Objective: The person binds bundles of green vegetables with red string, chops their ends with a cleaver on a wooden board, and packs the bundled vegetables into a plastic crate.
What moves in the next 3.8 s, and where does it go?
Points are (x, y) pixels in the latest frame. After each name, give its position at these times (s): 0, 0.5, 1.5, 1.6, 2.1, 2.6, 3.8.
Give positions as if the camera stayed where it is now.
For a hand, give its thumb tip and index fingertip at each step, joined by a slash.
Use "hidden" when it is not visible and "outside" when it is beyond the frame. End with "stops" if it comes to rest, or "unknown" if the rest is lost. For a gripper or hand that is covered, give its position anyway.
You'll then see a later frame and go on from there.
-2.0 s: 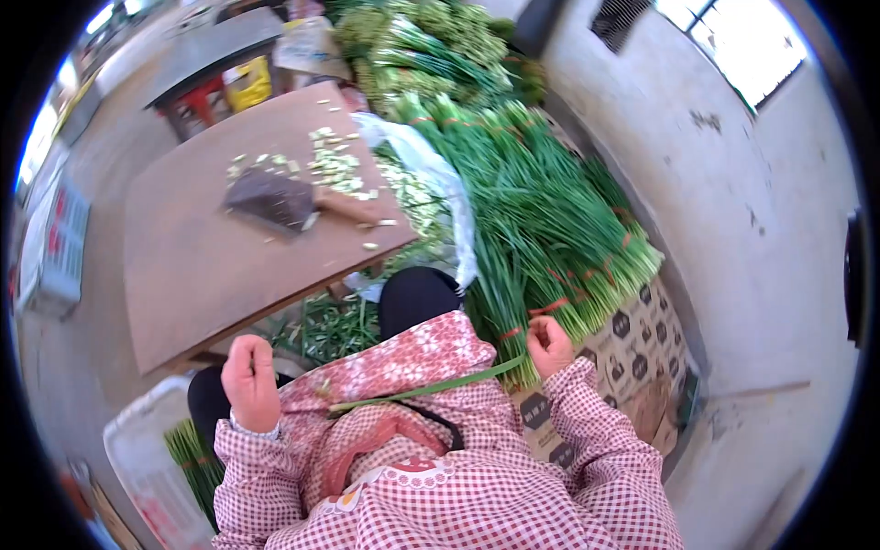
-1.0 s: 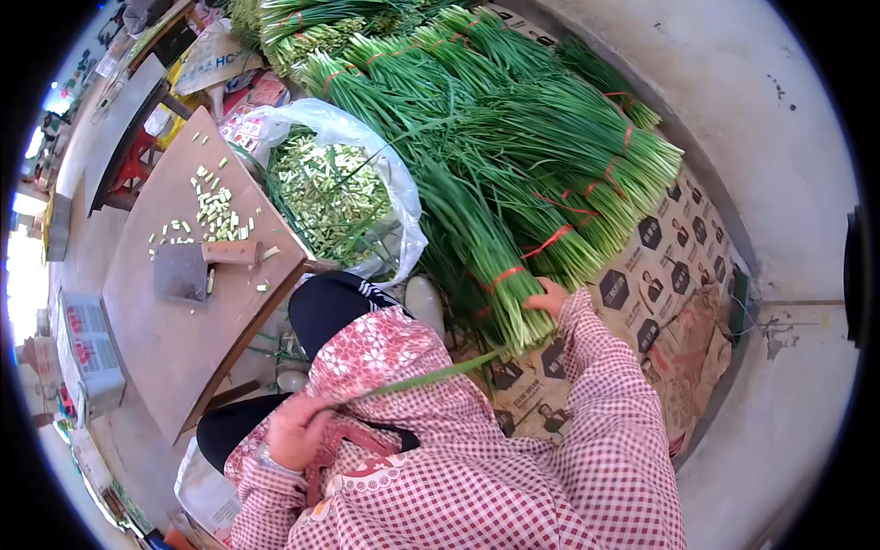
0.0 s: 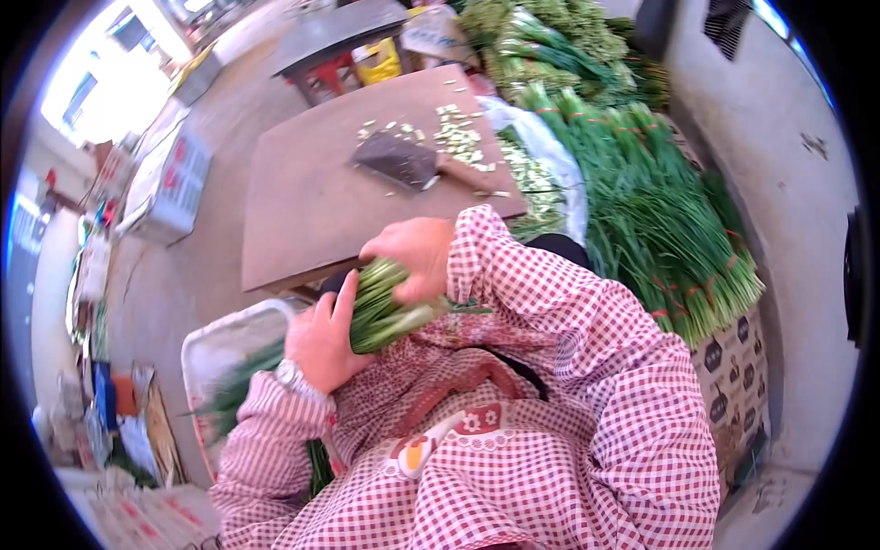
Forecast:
bundle of green stalks tied with red string: (330, 341) (304, 323) (308, 321) (309, 319) (313, 315) (293, 316) (274, 251)
left hand: (371, 367)/(345, 284) (340, 341)/(289, 286) (336, 337)/(316, 266) (340, 338)/(310, 262) (336, 331)/(297, 262) (303, 309)/(300, 254) (335, 222)/(314, 185)
right hand: (403, 292)/(374, 251) (372, 278)/(355, 254) (359, 286)/(343, 270) (356, 278)/(349, 266) (340, 244)/(341, 238) (351, 275)/(362, 254) (432, 177)/(429, 171)

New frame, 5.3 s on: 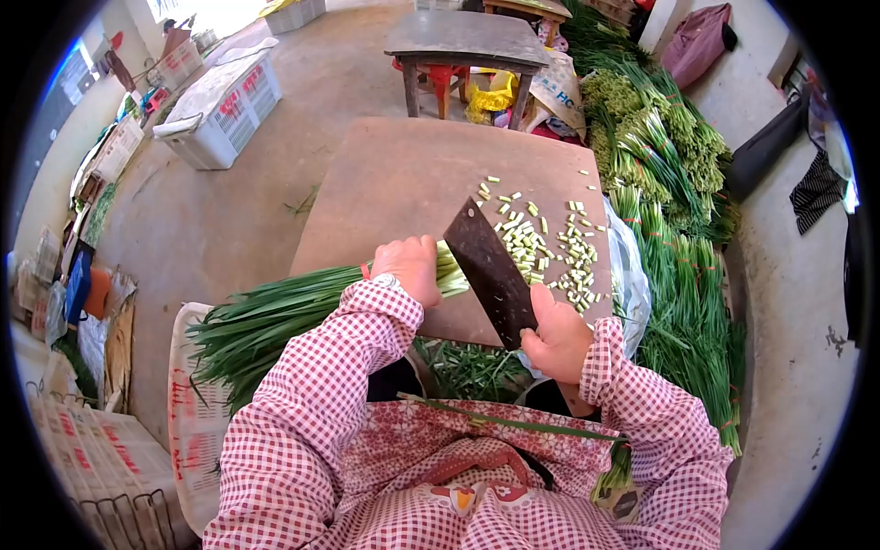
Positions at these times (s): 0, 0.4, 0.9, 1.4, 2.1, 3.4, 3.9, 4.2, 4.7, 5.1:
bundle of green stalks tied with red string: (330, 300) (332, 292) (339, 289) (329, 292) (341, 361) (408, 321) (406, 318) (407, 324) (354, 324) (379, 347)
cleaver with wooden handle: (506, 291) (495, 278) (478, 266) (461, 234) (503, 236) stops
single green stalk: hidden hidden hidden hidden hidden (474, 430) (496, 441) (704, 430) hidden hidden
left hand: (431, 290)/(420, 256) (429, 286)/(425, 259) (432, 269)/(430, 260) (434, 283)/(428, 256) (421, 398)/(422, 356) (440, 356)/(446, 342) (430, 344)/(443, 336) (423, 345)/(446, 337) (305, 337)/(368, 313) (362, 393)/(414, 349)
right hand: (527, 330)/(531, 300) (518, 316)/(526, 285) (491, 302)/(500, 274) (471, 270)/(478, 251) (419, 312)/(389, 327) (502, 400)/(502, 384) (513, 461)/(518, 454) (724, 480)/(730, 471) (669, 323)/(685, 295) (476, 452)/(432, 373)

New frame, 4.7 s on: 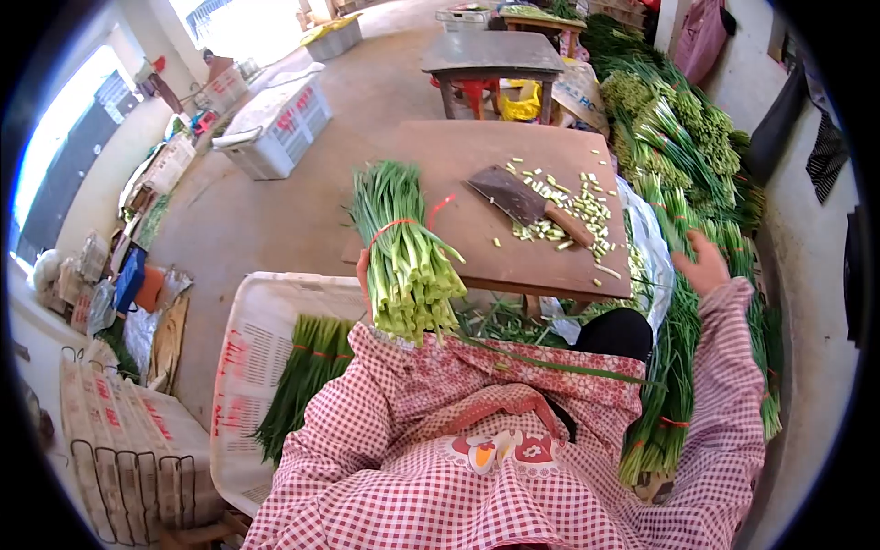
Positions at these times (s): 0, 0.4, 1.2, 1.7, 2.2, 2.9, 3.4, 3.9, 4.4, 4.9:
bundle of green stalks tied with red string: (399, 241) (415, 236) (405, 249) (446, 245) (417, 223) (446, 319) (444, 315) (458, 316) (460, 321) (460, 323)
left hand: (359, 250)/(410, 232) (400, 275)/(444, 254) (399, 250)/(423, 229) (401, 224)/(450, 205) (388, 227)/(431, 220) (391, 412)/(389, 335) (397, 340)/(403, 321) (418, 343)/(421, 331) (428, 341)/(425, 329) (429, 342)/(428, 330)
right hand: (675, 255)/(688, 233) (488, 308)/(459, 276) (502, 319)/(501, 308) (548, 286)/(549, 266) (553, 336)/(546, 323) (454, 345)/(444, 315) (492, 340)/(482, 322) (638, 250)/(633, 242) (604, 216)/(598, 214) (573, 218)/(569, 220)

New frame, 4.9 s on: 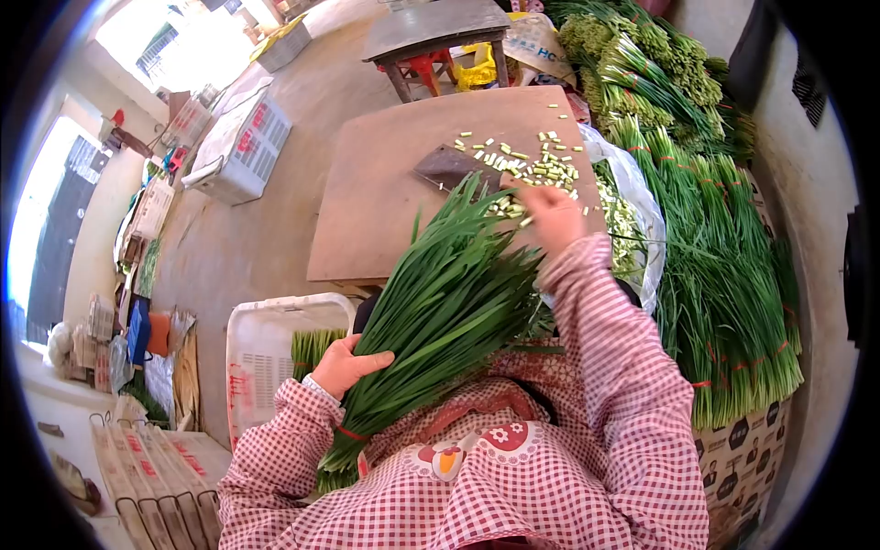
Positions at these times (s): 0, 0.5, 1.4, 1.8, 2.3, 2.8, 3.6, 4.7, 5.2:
bundle of green stalks tied with red string: (419, 330) (358, 320) (408, 341) (399, 347) (403, 357) (375, 364) (342, 318) hidden outside
left hand: (388, 357)/(390, 341) (339, 349)/(337, 332) (397, 376)/(398, 347) (360, 366)/(367, 343) (321, 388)/(284, 353) (381, 451)/(334, 401) (269, 317)/(277, 302) unknown
right hand: (522, 193)/(520, 195) (450, 362)/(438, 356) (463, 374)/(441, 335) (469, 325)/(448, 320) (480, 296)/(444, 311) (425, 320)/(402, 317) (334, 379)/(287, 261) unknown

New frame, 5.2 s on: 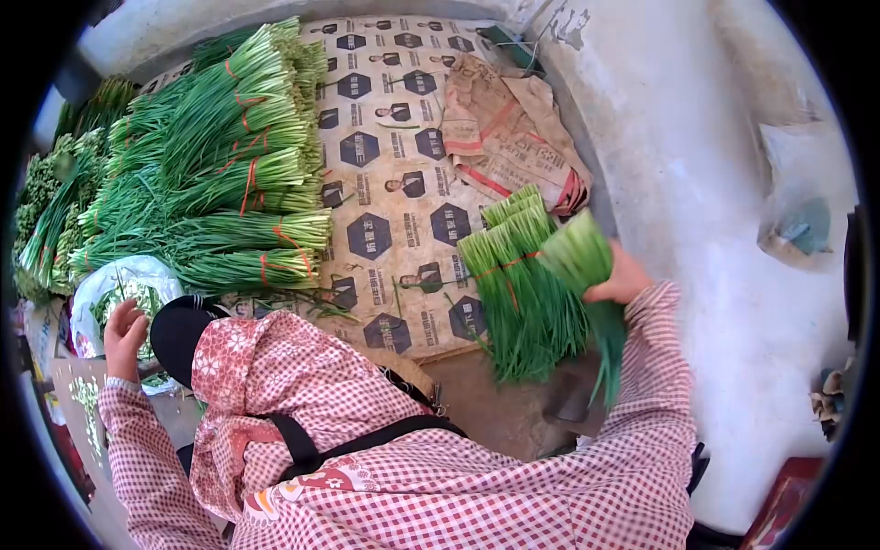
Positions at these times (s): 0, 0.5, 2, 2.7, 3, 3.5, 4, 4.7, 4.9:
bundle of green stalks tied with red string: (591, 282) (476, 308) (427, 304) (427, 304) (427, 304) hidden hidden hidden hidden
bundle of green stalks tied with red string: (231, 268) (231, 268) (221, 273) (221, 263) (103, 246) hidden (198, 507) stops
left hand: (140, 320)/(132, 300) (149, 389)/(142, 375) (221, 452)/(213, 443) (213, 456)/(203, 448) (139, 420)/(129, 406) unknown
right hand: (586, 296)/(596, 244) (465, 317)/(480, 278) (282, 292)/(276, 257) (284, 263)/(283, 256) (212, 279)/(191, 228) (199, 524)/(161, 508) (107, 408)/(115, 408) (135, 451)/(132, 445) (123, 416)/(125, 410)

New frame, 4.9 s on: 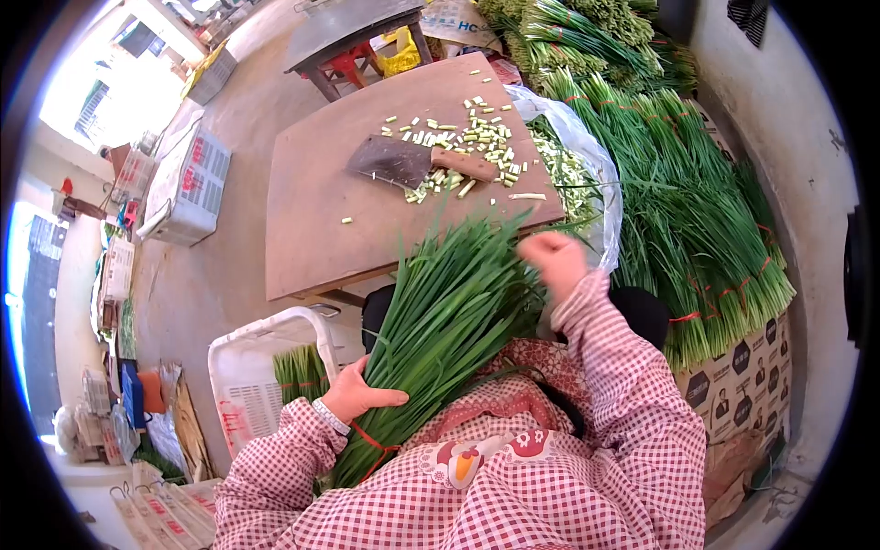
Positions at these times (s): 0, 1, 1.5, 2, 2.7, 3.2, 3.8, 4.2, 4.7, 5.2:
bundle of green stalks tied with red string: (426, 351) (252, 286) (314, 242) (290, 220) (287, 237) (278, 244) (266, 246) (272, 247) (281, 241) (279, 237)
left hand: (404, 396)/(399, 361) (227, 315)/(261, 297) (297, 259)/(312, 256) (312, 203)/(280, 168) (343, 278)/(325, 278) (337, 252)/(323, 244) (356, 243)/(340, 192) (373, 250)/(345, 186) (375, 246)/(349, 189) (374, 265)/(345, 194)
right hand: (521, 246)/(525, 247) (600, 235)/(593, 246) (540, 299)/(537, 289) (457, 230)/(456, 223) (392, 187)/(391, 189) (399, 214)/(398, 195) (361, 225)/(373, 213) (374, 221)/(382, 209) (364, 223)/(368, 211) (380, 202)/(379, 188)

